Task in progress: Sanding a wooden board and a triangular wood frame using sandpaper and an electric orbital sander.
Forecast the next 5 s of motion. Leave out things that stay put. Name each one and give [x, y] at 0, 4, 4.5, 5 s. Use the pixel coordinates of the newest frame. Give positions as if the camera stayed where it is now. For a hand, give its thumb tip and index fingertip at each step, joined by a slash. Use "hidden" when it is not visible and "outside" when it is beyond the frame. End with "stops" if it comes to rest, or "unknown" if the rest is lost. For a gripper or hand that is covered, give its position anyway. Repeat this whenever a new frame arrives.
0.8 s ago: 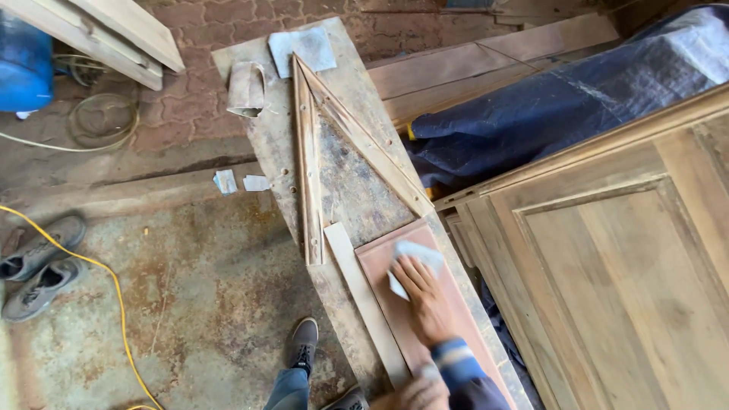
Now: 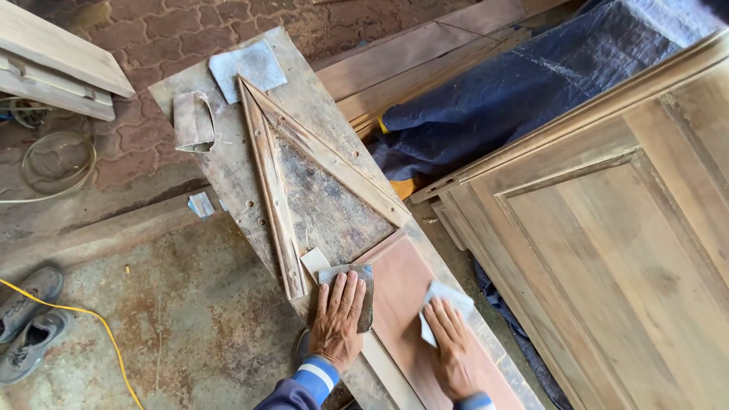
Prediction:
dark gray sandpaper piece: [346, 295] outside [443, 402] [357, 270]
left hand: [356, 320]/[360, 281] outside/[454, 404] [448, 399]/[444, 394] [365, 286]/[372, 258]

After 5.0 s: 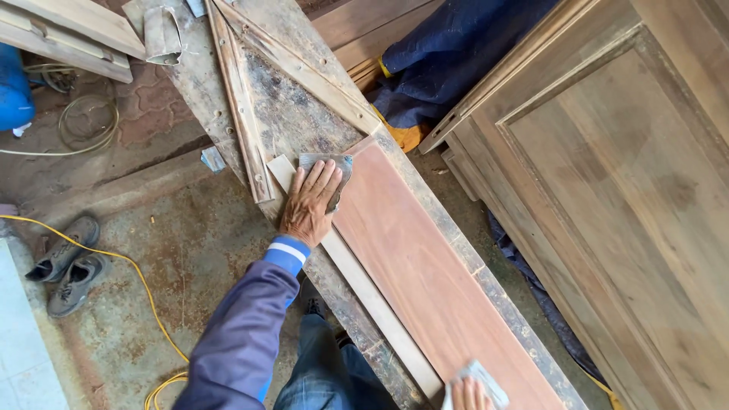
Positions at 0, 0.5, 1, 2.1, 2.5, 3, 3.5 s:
light blue sandpaper pad: hidden [411, 301] [338, 193] [337, 175] [385, 238] [432, 275] [407, 190]
dark gray sandpaper piece: [325, 180] [285, 155] [288, 144] [285, 142] [304, 197] stops
left hand: [335, 197]/[338, 167] [290, 175]/[302, 145] [290, 173]/[297, 130] [289, 178]/[295, 130] [309, 226]/[315, 183] stops

